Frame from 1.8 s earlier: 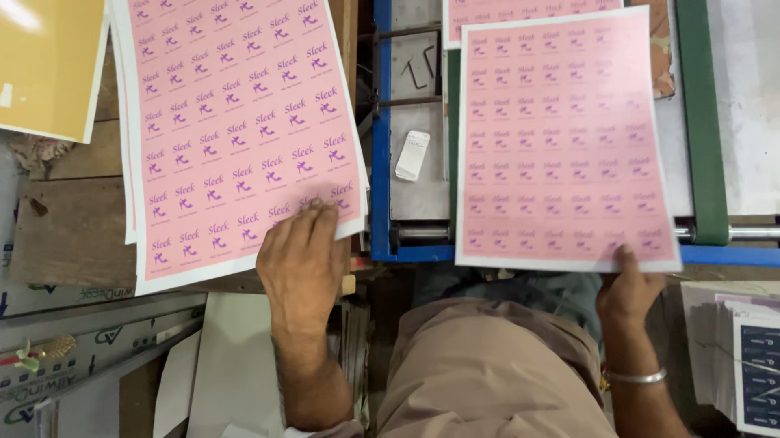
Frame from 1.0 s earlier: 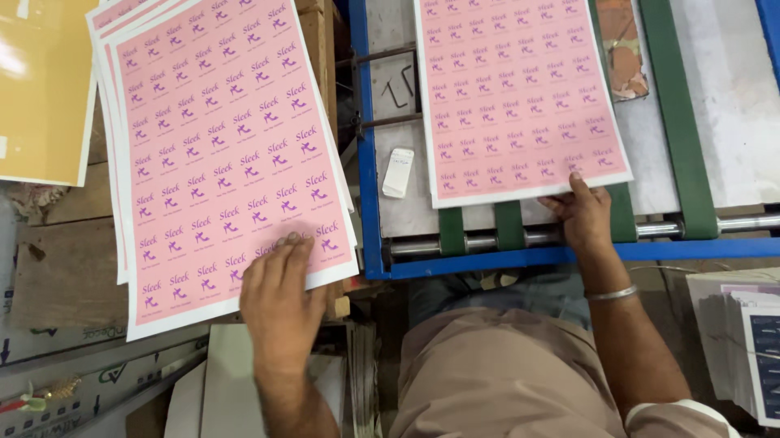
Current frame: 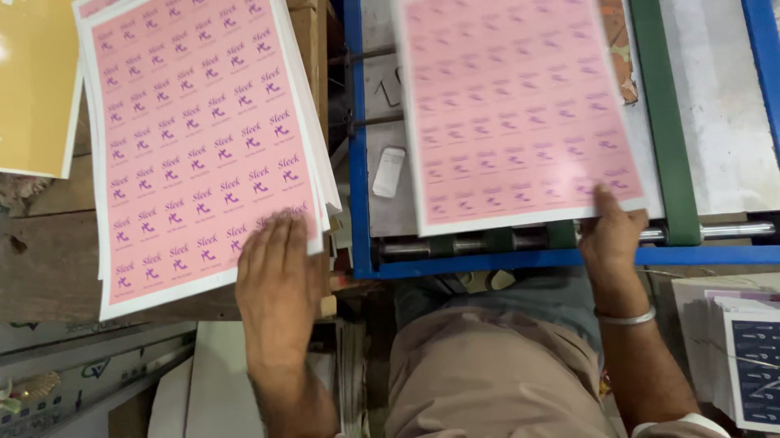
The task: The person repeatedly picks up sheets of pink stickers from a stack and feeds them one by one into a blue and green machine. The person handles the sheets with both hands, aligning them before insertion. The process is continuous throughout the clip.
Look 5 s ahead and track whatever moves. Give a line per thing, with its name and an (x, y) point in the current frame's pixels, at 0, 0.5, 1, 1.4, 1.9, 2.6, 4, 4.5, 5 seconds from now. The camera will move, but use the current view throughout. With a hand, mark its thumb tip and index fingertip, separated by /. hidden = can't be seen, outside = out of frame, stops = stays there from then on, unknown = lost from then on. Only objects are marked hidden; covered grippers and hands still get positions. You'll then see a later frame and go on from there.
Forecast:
pink sticker sheet: (518, 91) (515, 149) (495, 93) (383, 125) (383, 125) (383, 125) hidden hidden hidden
pink sticker sheet: (195, 140) (202, 140) (201, 144) (191, 163) (415, 129) (522, 154) (492, 48) hidden hidden
pink sticker sheet: hidden hidden hidden hidden (192, 160) (206, 136) (269, 152) (482, 97) (506, 133)
pink sticker sheet: hidden hidden hidden hidden hidden hidden (133, 162) (133, 162) (212, 146)
left hand: (318, 251)/(301, 219) (300, 233)/(293, 212) (310, 252)/(296, 221) (283, 241)/(272, 206) (390, 254)/(371, 219) (303, 235)/(295, 221) (366, 255)/(361, 224) (318, 236)/(297, 204) (299, 247)/(295, 224)
right hand: (600, 189)/(615, 181) (602, 258)/(607, 247) (579, 188)/(585, 183) (535, 208)/(524, 195) (550, 190)/(546, 168) (616, 253)/(618, 240) (474, 249)/(450, 220) (589, 180)/(600, 170) (595, 228)/(605, 220)

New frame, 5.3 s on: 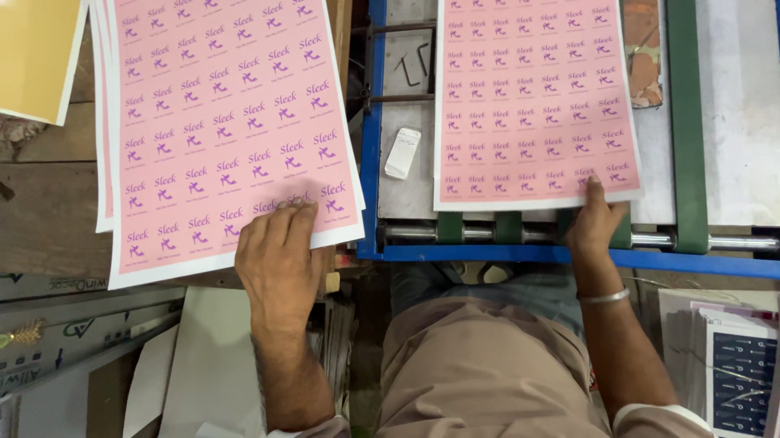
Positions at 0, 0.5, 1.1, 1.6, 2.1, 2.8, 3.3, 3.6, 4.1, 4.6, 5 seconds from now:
pink sticker sheet: (534, 83) (551, 49) (551, 49) (551, 49) hidden hidden hidden hidden hidden hidden hidden
pink sticker sheet: (229, 116) (238, 123) (501, 87) (541, 148) (538, 81) (535, 49) (535, 49) (535, 49) hidden hidden hidden
pink sticker sheet: hidden (118, 151) (118, 151) (220, 115) (228, 114) (332, 140) (520, 89) (536, 141) (540, 105) (548, 56) (548, 56)
pink sticker sheet: hidden hidden hidden hidden hidden (156, 136) (156, 136) (224, 119) (228, 121) (182, 111) (342, 138)
left hand: (318, 237)/(310, 208) (307, 242)/(302, 202) (335, 228)/(325, 190) (322, 233)/(314, 197) (329, 251)/(317, 205) (450, 253)/(443, 211) (319, 223)/(310, 189) (327, 241)/(314, 198) (323, 233)/(311, 199) (227, 222)/(217, 188) (487, 262)/(471, 204)
right hand: (597, 177)/(605, 175) (537, 212)/(524, 196) (603, 177)/(616, 162) (616, 255)/(621, 244) (603, 186)/(609, 181) (489, 234)/(470, 206) (622, 186)/(637, 176) (622, 246)/(628, 235) (608, 203)/(618, 196) (576, 199)/(572, 187) (511, 248)/(483, 211)

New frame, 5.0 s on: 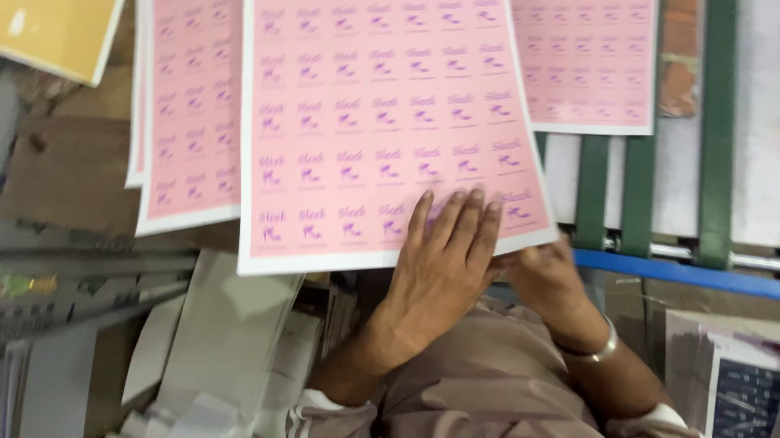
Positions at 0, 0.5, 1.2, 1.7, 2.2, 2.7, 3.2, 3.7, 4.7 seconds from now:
pink sticker sheet: (384, 116) (513, 102) (576, 122) (547, 69) (547, 69) (547, 69) hidden hidden hidden
pink sticker sheet: (193, 97) (193, 97) (249, 76) (239, 99) (387, 117) (582, 117) (556, 144) (559, 74) hidden
pink sticker sheet: hidden hidden hidden hidden (183, 111) (183, 111) (250, 77) (248, 79) (543, 97)
left hand: (503, 262)/(492, 202) (400, 229)/(386, 190) (343, 188)/(317, 158) (312, 186)/(314, 160) (498, 247)/(495, 213) (351, 159)/(337, 124) (335, 161)/(319, 138) (335, 176)/(325, 144) (357, 150)/(330, 114)
right hand: (527, 251)/(501, 212) (616, 192)/(628, 173) (630, 235)/(643, 222) (623, 191)/(621, 180) (524, 199)/(515, 163) (648, 222)/(671, 209) (610, 253)/(620, 242) (612, 178)/(611, 170) (644, 187)/(662, 171)

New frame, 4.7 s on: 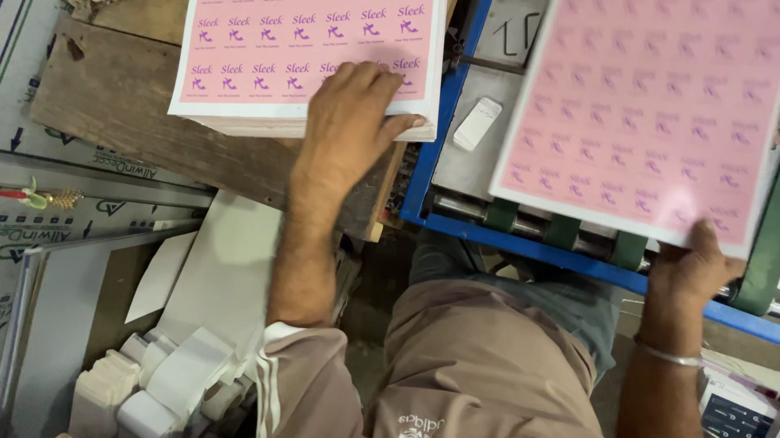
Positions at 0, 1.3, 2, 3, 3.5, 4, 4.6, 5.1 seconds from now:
pink sticker sheet: (652, 103) outside outside hidden hidden hidden hidden hidden
pink sticker sheet: (311, 36) (334, 20) (617, 80) (703, 98) (750, 9) stops
pink sticker sheet: hidden hidden (341, 17) (349, 21) (339, 1) (439, 79) (419, 63) (273, 80)
pink sticker sheet: hidden hidden hidden hidden hidden hidden (529, 139) (633, 130)
left hand: (418, 122)/(398, 77) (352, 132)/(359, 108) (486, 216)/(477, 162) (394, 151)/(402, 127) (376, 163)/(386, 122) (526, 228)/(536, 194) (431, 199)/(436, 188) (233, 213)/(204, 187)
right hand: (701, 221)/(724, 208) (660, 226)/(656, 216) (646, 206)/(659, 189) (669, 240)/(680, 238) (638, 232)/(631, 221) (571, 262)/(534, 195) (547, 209)/(555, 178) (663, 245)/(676, 236)

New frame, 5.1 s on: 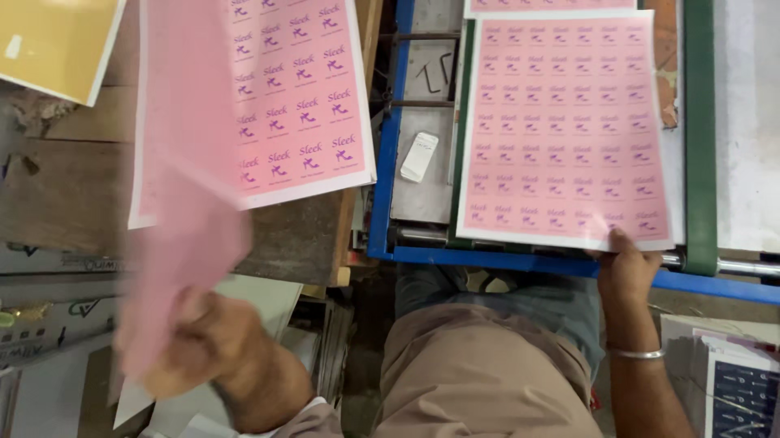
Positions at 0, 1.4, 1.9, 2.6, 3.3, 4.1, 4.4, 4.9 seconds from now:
pink sticker sheet: (189, 170) (476, 105) (561, 146) (556, 76) (570, 21) (570, 21) hidden hidden
pink sticker sheet: (563, 128) (613, 44) (613, 44) hidden hidden hidden hidden hidden
pink sticker sheet: (292, 79) (292, 79) (255, 72) (272, 79) (364, 111) (570, 130) (560, 111) (526, 55)
pink sticker sheet: hidden hidden hidden hidden (191, 99) (268, 88) (268, 93) (250, 102)
left hand: (175, 296)/(145, 276) (462, 264)/(447, 223) (343, 188)/(338, 168) (349, 210)/(340, 181) (421, 229)/(420, 204) (345, 198)/(342, 182) (343, 207)/(343, 188) (314, 200)/(311, 171)
right hand: (617, 226)/(628, 216) (574, 195)/(587, 173) (623, 252)/(633, 238) (606, 180)/(598, 175) (501, 238)/(482, 207) (628, 242)/(640, 230) (612, 214)/(626, 214) (595, 179)/(588, 174)

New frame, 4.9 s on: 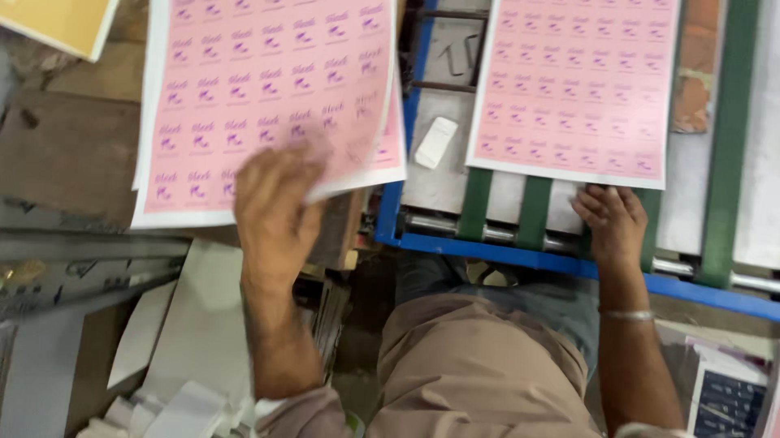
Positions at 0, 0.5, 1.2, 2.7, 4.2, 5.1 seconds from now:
pink sticker sheet: (266, 85) (411, 102) (590, 158) (611, 54) hidden hidden
pink sticker sheet: (388, 146) (388, 146) (388, 146) (418, 117) (572, 80) (572, 80)
pink sticker sheet: hidden hidden hidden (215, 87) (267, 86) (587, 117)
left hand: (325, 193)/(324, 163) (524, 292)/(518, 240) (459, 310)/(456, 255) (490, 276)/(482, 224) (315, 194)/(326, 159) (373, 172)/(356, 131)
right hand: (612, 188)/(605, 181) (550, 200)/(543, 172) (641, 288)/(661, 271) (542, 205)/(539, 181) (602, 206)/(600, 197) (663, 227)/(681, 212)

